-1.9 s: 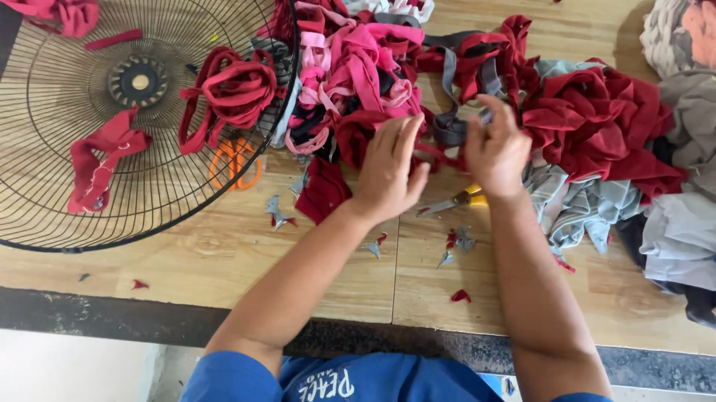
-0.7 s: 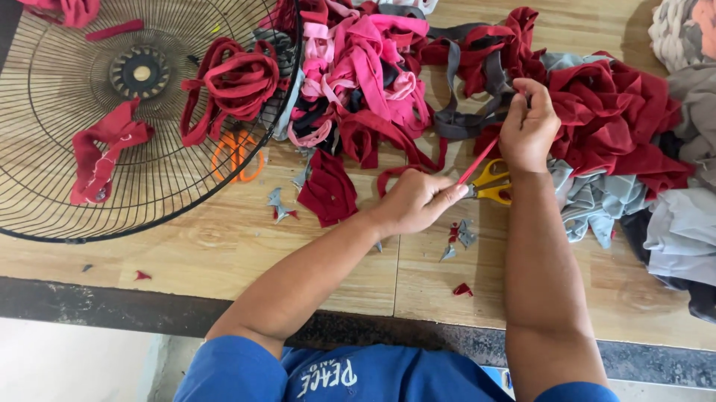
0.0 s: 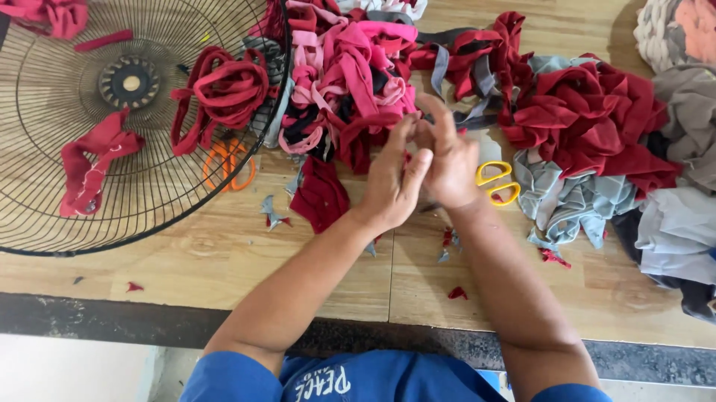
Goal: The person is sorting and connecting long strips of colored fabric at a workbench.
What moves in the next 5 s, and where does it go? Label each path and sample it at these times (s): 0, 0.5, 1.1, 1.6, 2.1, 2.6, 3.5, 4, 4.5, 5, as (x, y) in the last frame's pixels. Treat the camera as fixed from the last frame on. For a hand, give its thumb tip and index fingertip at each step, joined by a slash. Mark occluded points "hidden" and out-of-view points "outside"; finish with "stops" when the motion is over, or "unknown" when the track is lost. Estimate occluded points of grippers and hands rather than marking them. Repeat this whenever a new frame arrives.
long thin red fabric strip: (386, 140) (389, 164) (461, 186) (377, 146) (376, 137) (374, 153) (428, 146) (382, 142) (462, 182) (430, 154)
left hand: (430, 154)/(421, 113) (445, 167)/(423, 205) (459, 199)/(434, 225) (437, 157)/(424, 128) (425, 158)/(416, 135) (440, 164)/(427, 193) (409, 151)/(427, 110) (440, 148)/(432, 179) (462, 195)/(451, 210) (415, 162)/(408, 174)
right hand: (417, 129)/(418, 97) (457, 118)/(440, 100) (527, 102)/(513, 84) (422, 128)/(415, 99) (410, 139)/(407, 105) (447, 127)/(428, 110) (486, 109)/(478, 83) (433, 123)/(418, 99) (510, 97)/(496, 82) (522, 96)/(518, 79)

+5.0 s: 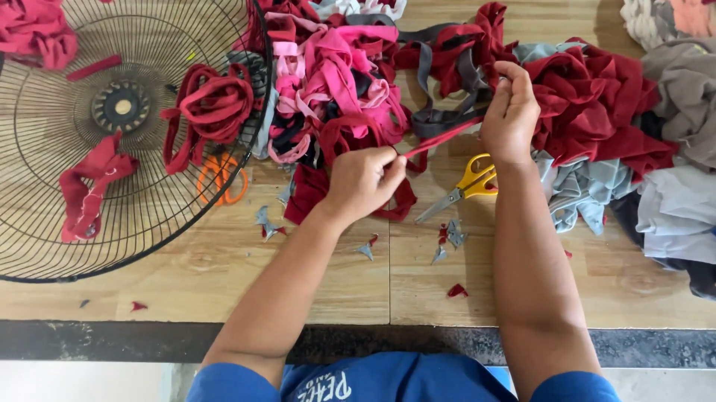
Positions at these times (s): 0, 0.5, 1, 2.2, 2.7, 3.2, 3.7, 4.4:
long thin red fabric strip: (416, 151) (387, 124) (411, 161) (429, 163) (403, 154) (400, 160) (419, 155) (409, 164)
left hand: (400, 160)/(395, 172) (332, 107)/(337, 125) (372, 133)/(374, 168) (411, 152)/(420, 180) (420, 116)/(425, 101) (335, 96)/(350, 122) (325, 113)/(330, 111) (391, 150)/(384, 157)
right hand: (504, 84)/(498, 67) (486, 110)/(477, 101) (500, 79)/(495, 98) (550, 35)/(546, 47) (404, 150)/(389, 145) (467, 119)/(478, 145) (566, 69)/(569, 95) (422, 111)/(431, 142)

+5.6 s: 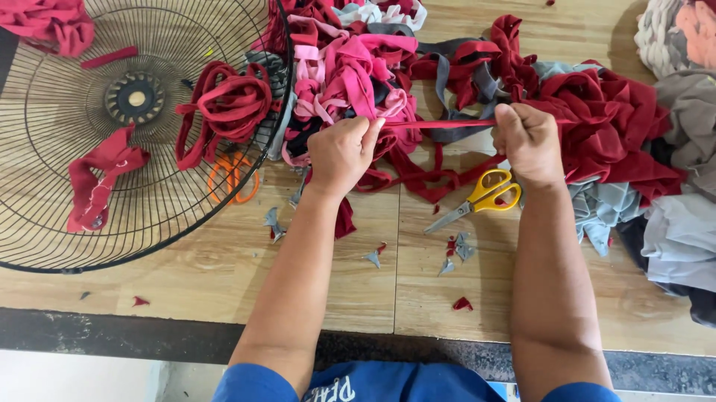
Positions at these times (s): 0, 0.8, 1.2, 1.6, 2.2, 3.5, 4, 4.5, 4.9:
long thin red fabric strip: (420, 151) (371, 149) (382, 156) (433, 146) (438, 153) (443, 148) (442, 141) (416, 185) (446, 151)
left hand: (383, 119)/(360, 144) (416, 166)/(414, 105) (450, 163)/(441, 183) (474, 188)/(459, 211) (413, 133)/(389, 84) (479, 174)/(465, 211) (413, 134)/(417, 100) (425, 124)/(423, 146) (442, 146)/(432, 177)
right hand: (502, 104)/(501, 144) (429, 123)/(435, 72) (459, 111)/(466, 76) (516, 73)/(511, 47) (458, 67)/(471, 35) (501, 35)/(486, 28) (512, 38)/(503, 24) (409, 117)/(390, 83) (456, 72)/(436, 59)

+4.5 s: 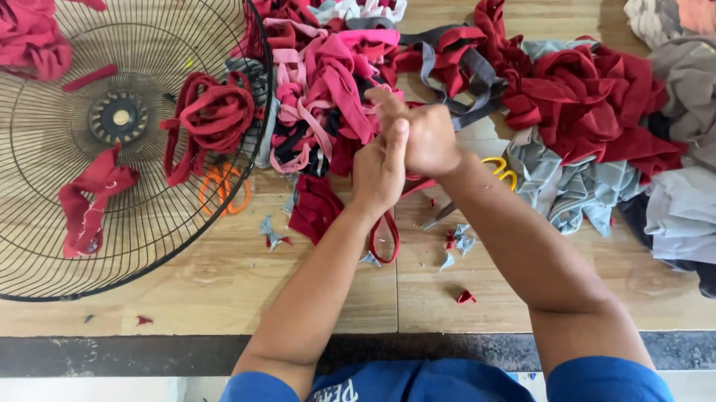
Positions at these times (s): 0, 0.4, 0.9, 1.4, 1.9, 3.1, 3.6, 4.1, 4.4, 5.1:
long thin red fabric strip: (403, 188) (430, 152) (447, 150) (439, 165) (449, 153) (451, 171) (403, 164) (405, 160) (429, 167) (424, 192)
left hand: (404, 127)/(408, 148) (425, 148)/(418, 178) (453, 174)/(450, 194) (449, 118)/(448, 107) (445, 139)/(432, 172) (457, 119)/(429, 58) (370, 93)/(371, 115) (342, 100)/(349, 121) (410, 114)/(408, 144) (501, 218)/(486, 243)
right hand: (390, 122)/(366, 90) (432, 73)/(412, 62) (507, 36)/(486, 32) (436, 67)/(420, 37) (490, 36)/(485, 75) (448, 58)/(440, 26) (439, 102)/(448, 122) (492, 70)/(494, 90) (518, 39)/(512, 43) (605, 41)/(580, 50)

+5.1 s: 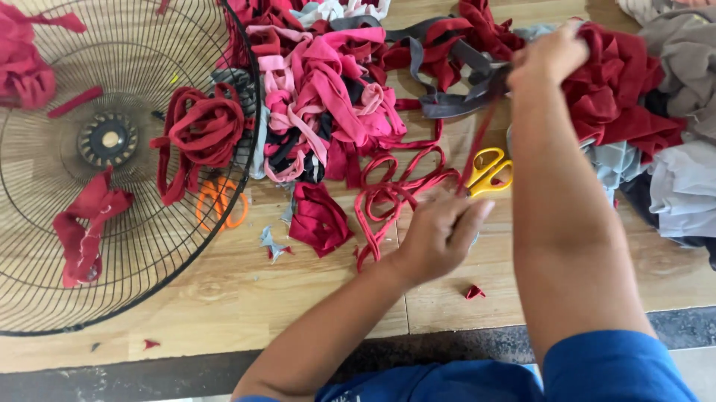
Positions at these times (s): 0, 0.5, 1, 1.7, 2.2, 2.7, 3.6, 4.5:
long thin red fabric strip: (408, 188) (402, 183) (422, 162) (373, 201) (387, 201) (189, 13) (203, 64) (203, 64)
left hand: (483, 210)/(470, 237) (377, 113)/(393, 146) (391, 130)/(401, 173) (373, 160)/(362, 170) (383, 174)/(384, 172) (190, 22)/outside (367, 123)/(361, 99) (400, 126)/(406, 122)
right hand: (581, 20)/(556, 31) (396, 100)/(392, 82) (443, 58)/(427, 47) (426, 107)/(423, 98) (432, 128)/(425, 111) (438, 118)/(433, 106) (488, 174)/(477, 153) (479, 145)/(480, 128)

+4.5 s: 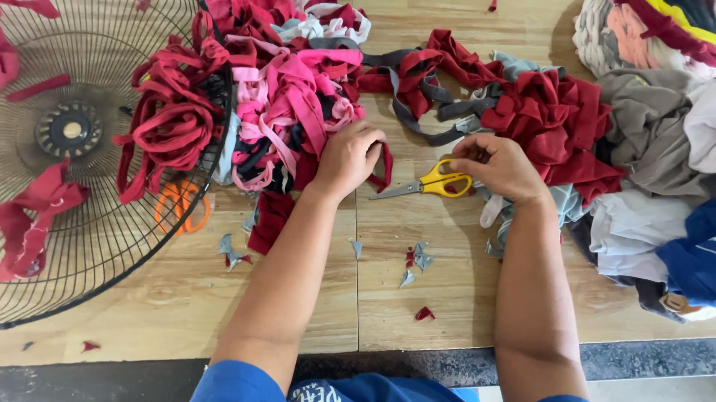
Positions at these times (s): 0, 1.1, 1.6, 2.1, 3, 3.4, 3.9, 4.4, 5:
red fabric strip with white stitching: hidden hidden hidden (557, 132) (459, 116) (436, 98) (403, 125) (363, 123) (373, 122)
left hand: (379, 144)/(385, 142) (374, 137)/(386, 123) (408, 158)/(419, 150) (396, 157)/(403, 155) (381, 124)/(379, 117) (342, 110)/(350, 100) (366, 126)/(366, 110) (349, 111)/(347, 89) (368, 128)/(365, 106)
right hand: (452, 171)/(454, 154) (508, 120)/(509, 112) (487, 127)/(491, 116) (574, 127)/(581, 127) (392, 147)/(412, 92) (508, 105)/(550, 78) (438, 120)/(459, 91) (367, 134)/(370, 125) (375, 123)/(377, 121)

